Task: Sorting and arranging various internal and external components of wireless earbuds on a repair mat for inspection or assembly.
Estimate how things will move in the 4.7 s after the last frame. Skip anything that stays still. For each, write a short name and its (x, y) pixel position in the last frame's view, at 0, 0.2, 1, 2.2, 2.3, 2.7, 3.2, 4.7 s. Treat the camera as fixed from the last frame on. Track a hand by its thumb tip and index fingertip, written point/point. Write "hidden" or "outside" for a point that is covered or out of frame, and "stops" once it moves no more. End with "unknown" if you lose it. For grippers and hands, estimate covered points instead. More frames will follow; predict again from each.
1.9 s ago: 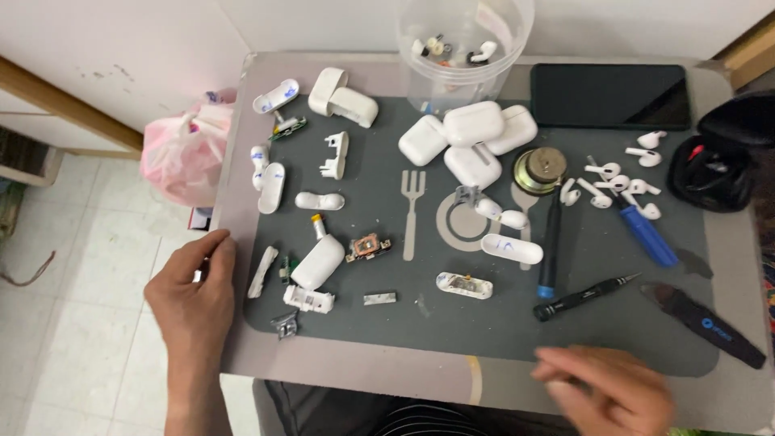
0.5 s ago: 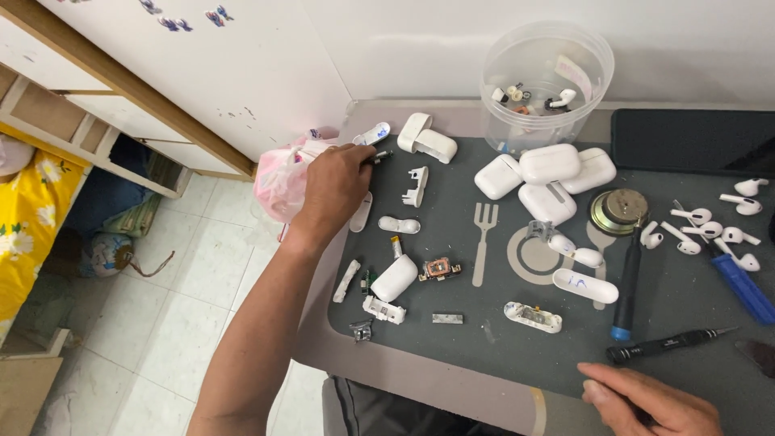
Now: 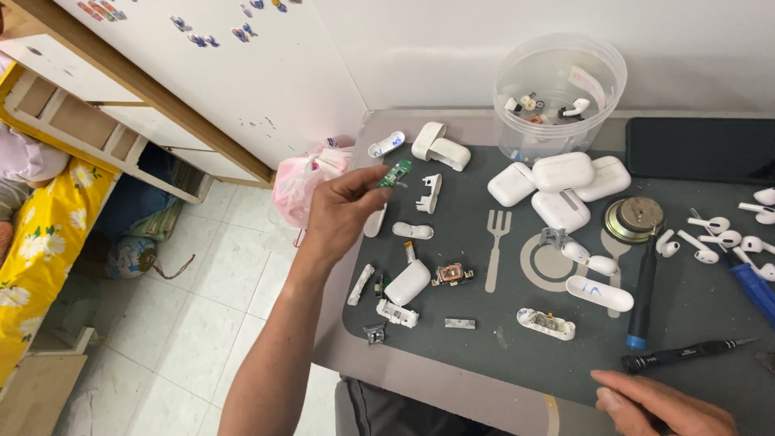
green circuit board with silver battery: (395, 174) (411, 187) (505, 306) (445, 274) (385, 253) (373, 245) stops
red circuit board assembly: (452, 275) (452, 275) (452, 275) (452, 275) (452, 275) (452, 275) (452, 275) (509, 344)
left hand: (389, 190)/(389, 167) (401, 205)/(401, 183) (462, 302)/(467, 317) (419, 300)/(422, 303) (380, 276)/(383, 275) (360, 259)/(360, 252) (384, 254)/(380, 245) (486, 343)/(499, 325)
right hand: (605, 389)/(591, 367) (606, 386)/(592, 364) (514, 325)/(508, 293) (563, 363)/(549, 332) (576, 381)/(564, 353) (592, 407)/(577, 367) (585, 426)/(565, 415) (530, 368)/(529, 334)

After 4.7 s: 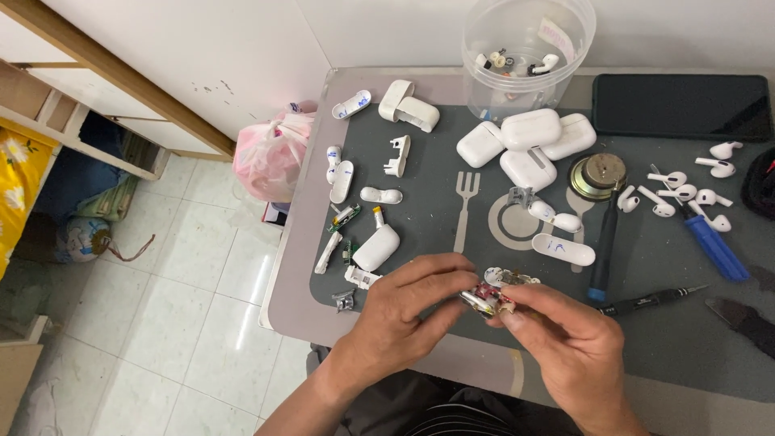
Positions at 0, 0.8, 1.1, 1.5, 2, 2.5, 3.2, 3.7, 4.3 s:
red circuit board assembly: (487, 299) (492, 289) (473, 280) (430, 190) stops
white plastic inner frame: (362, 277) (362, 277) (362, 277) (362, 277) (362, 277) (362, 277) (362, 277) (361, 280) (377, 271)
left hand: (464, 297)/(477, 277) (468, 298)/(478, 270) (457, 287)/(464, 269) (348, 193)/(353, 174) (345, 297)/(333, 274) (345, 309)/(337, 288) (347, 312)/(339, 297) (357, 297)/(350, 276) (342, 270)/(344, 238)
right hand: (507, 320)/(506, 287) (512, 303)/(516, 279) (487, 330)/(490, 298) (478, 356)/(476, 344) (468, 390)/(460, 375) (484, 383)/(466, 359) (476, 376)/(464, 362) (498, 385)/(480, 363) (498, 378)/(479, 359)

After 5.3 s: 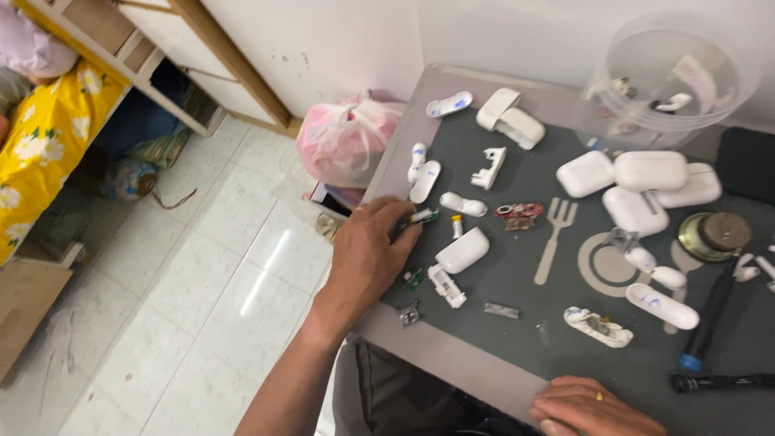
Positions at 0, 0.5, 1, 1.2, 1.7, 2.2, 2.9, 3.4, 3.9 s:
plain white case lid shell: hidden hidden (402, 277) (402, 277) (402, 277) (402, 277) (402, 277) (397, 260) (397, 273)
left hand: (416, 228)/(414, 210) (420, 246)/(425, 219) (409, 246)/(419, 220) (416, 246)/(423, 220) (421, 201)/(416, 192) (425, 151)/(431, 153) (379, 201)/(379, 185) (398, 280)/(405, 259) (387, 263)/(395, 240)
right hand: (552, 421)/(526, 396) (536, 419)/(518, 411) (541, 416)/(528, 397) (548, 412)/(538, 404) (555, 420)/(549, 408) (560, 421)/(553, 411) (553, 426)/(544, 397) (550, 407)/(538, 395) (548, 410)/(538, 393)

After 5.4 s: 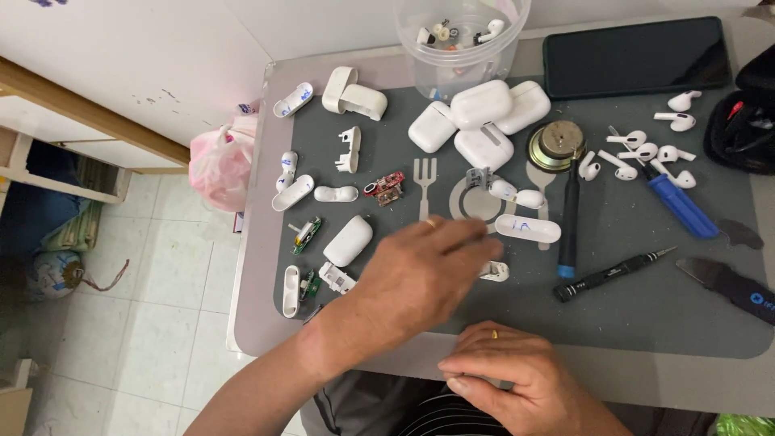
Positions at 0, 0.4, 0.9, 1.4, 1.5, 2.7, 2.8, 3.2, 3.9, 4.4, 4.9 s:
small battery with yellow tape: hidden (477, 274) (487, 290) (490, 267) (494, 265) hidden hidden hidden hidden hidden hidden
white oval housing with metal parts: (493, 271) (493, 271) (493, 271) (493, 271) (493, 271) (501, 279) (499, 275) (486, 277) (466, 275) (480, 275) (481, 277)
left hand: (476, 261)/(494, 246) (467, 287)/(459, 284) (473, 293)/(455, 307) (480, 264)/(458, 264) (483, 260)/(466, 261) (499, 273)/(504, 275) (497, 271)/(503, 269) (485, 271)/(492, 275) (474, 269)/(472, 278) (463, 283)/(466, 280) (463, 289)/(479, 278)
right hand: (451, 378)/(442, 367) (450, 382)/(440, 371) (451, 379)/(444, 375) (453, 380)/(447, 370) (453, 381)/(449, 372) (465, 354)/(460, 348) (485, 319)/(488, 310) (502, 284)/(506, 263) (497, 278)/(492, 266) stops

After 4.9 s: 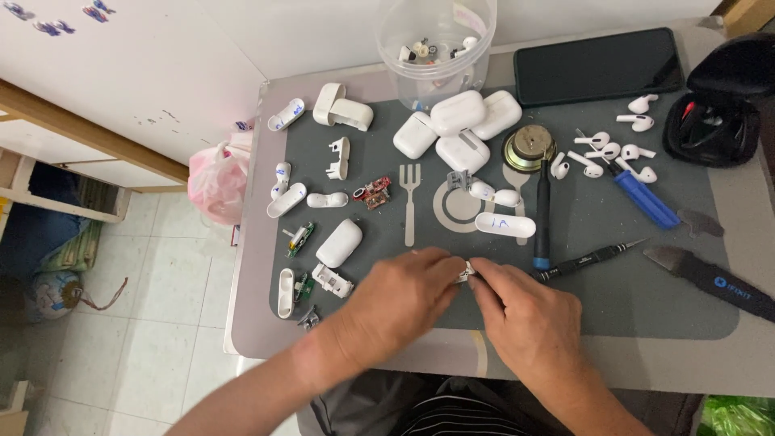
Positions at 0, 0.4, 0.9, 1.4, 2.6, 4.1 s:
red circuit board assembly: (373, 193) (373, 193) (373, 193) (373, 193) (409, 235) (514, 317)
white oval housing with metal parts: (465, 272) (472, 250) (448, 254) stops
left hand: (447, 282)/(461, 271) (440, 254)/(469, 233) (260, 292)/(255, 276) (261, 253)/(260, 242) (403, 257)/(403, 220) (489, 342)/(468, 280)
right hand: (479, 276)/(475, 259) (499, 382)/(470, 389) (542, 364)/(533, 325) (484, 318)/(477, 296) (482, 328)/(474, 309) (527, 303)/(486, 287)

